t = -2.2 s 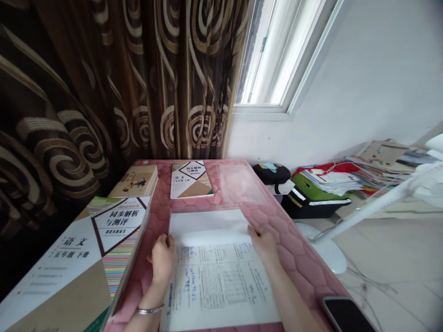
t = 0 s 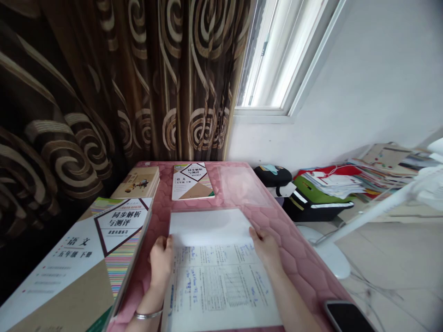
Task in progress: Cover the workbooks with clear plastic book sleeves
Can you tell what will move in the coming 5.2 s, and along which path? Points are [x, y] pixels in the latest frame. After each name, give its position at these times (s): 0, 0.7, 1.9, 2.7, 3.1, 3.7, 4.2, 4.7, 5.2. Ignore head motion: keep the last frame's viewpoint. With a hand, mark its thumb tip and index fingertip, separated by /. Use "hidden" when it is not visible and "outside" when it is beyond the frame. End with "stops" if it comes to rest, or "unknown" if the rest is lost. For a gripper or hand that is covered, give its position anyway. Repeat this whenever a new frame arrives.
left hand: [169, 236]/[170, 247] [170, 235]/[171, 244] [170, 234]/[172, 243] [170, 232]/[172, 241] [171, 234]/[172, 242] [171, 233]/[173, 240] [170, 234]/[172, 241] [170, 232]/[171, 238] [171, 237]/[167, 235]

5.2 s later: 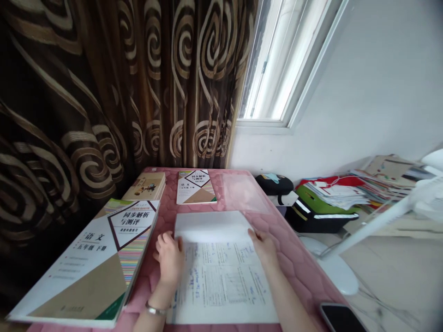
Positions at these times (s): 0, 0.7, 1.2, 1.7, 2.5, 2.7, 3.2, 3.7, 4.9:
blue and white math workbook in clear sleeve: [218, 264] [219, 255] [219, 280] [216, 270] [214, 273] [214, 273] [213, 267] [214, 266] [214, 261]
left hand: [177, 237]/[173, 235] [227, 323]/[232, 306] [212, 303]/[217, 277] [212, 273]/[213, 249] [190, 257]/[179, 241] [199, 248]/[191, 233] [209, 242]/[207, 226] [197, 230]/[195, 218] [190, 218]/[182, 210]
right hand: [249, 229]/[249, 237] [248, 217]/[250, 222] unknown

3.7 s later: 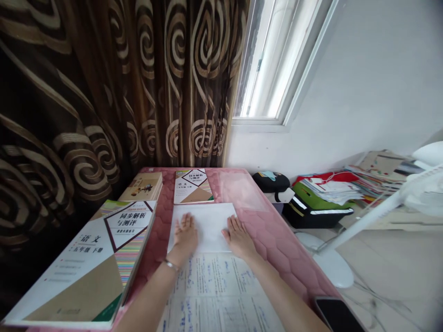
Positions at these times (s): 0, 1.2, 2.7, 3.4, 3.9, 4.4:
blue and white math workbook in clear sleeve: [211, 264] [212, 259] [209, 258] [210, 259] [213, 276] [217, 278]
left hand: [194, 229]/[192, 217] [187, 217]/[179, 209] [184, 216]/[179, 207] [188, 220]/[184, 210] [194, 253]/[192, 239] [194, 257]/[191, 242]
right hand: [223, 230]/[228, 218] [223, 212]/[227, 204] [222, 211]/[227, 205] [228, 218]/[230, 210] [249, 247]/[248, 241] [191, 234]/[198, 229]

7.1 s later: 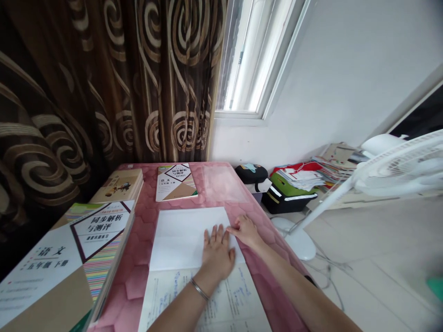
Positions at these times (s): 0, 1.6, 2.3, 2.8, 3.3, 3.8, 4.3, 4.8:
blue and white math workbook in clear sleeve: [197, 271] [215, 263] [214, 260] [183, 266] [182, 264] [182, 264] [183, 262] [186, 260]
left hand: [236, 248]/[229, 230] [152, 274]/[161, 284] [149, 259]/[152, 251] [140, 255]/[145, 245] [147, 265]/[153, 251] [148, 269]/[156, 255] [147, 267]/[157, 255] [146, 262]/[154, 253]
right hand: [228, 226]/[234, 223] [252, 222]/[266, 227] [272, 232]/[262, 236] [193, 247]/[187, 236] [162, 271]/[157, 253] [147, 235]/[152, 221] [188, 226]/[194, 214] [130, 321]/[144, 271]

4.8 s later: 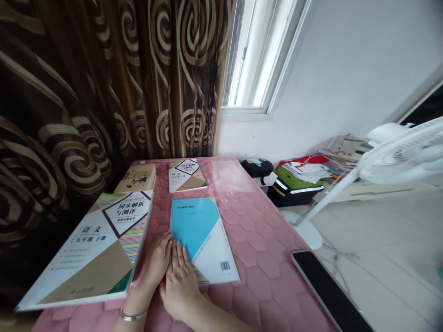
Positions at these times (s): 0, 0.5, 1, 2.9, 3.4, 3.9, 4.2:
blue and white math workbook in clear sleeve: [201, 239] [196, 242] [199, 243] [198, 240] [196, 230] [206, 244] [208, 243]
left hand: [167, 241]/[172, 234] [173, 245]/[173, 235] [173, 251]/[173, 237] [178, 258]/[171, 271] [228, 235]/[228, 224] [245, 261]/[236, 245] [208, 248]/[202, 229]
right hand: [158, 284]/[166, 247] [215, 269]/[218, 244] [184, 230]/[188, 214] [197, 261]/[201, 240] unknown

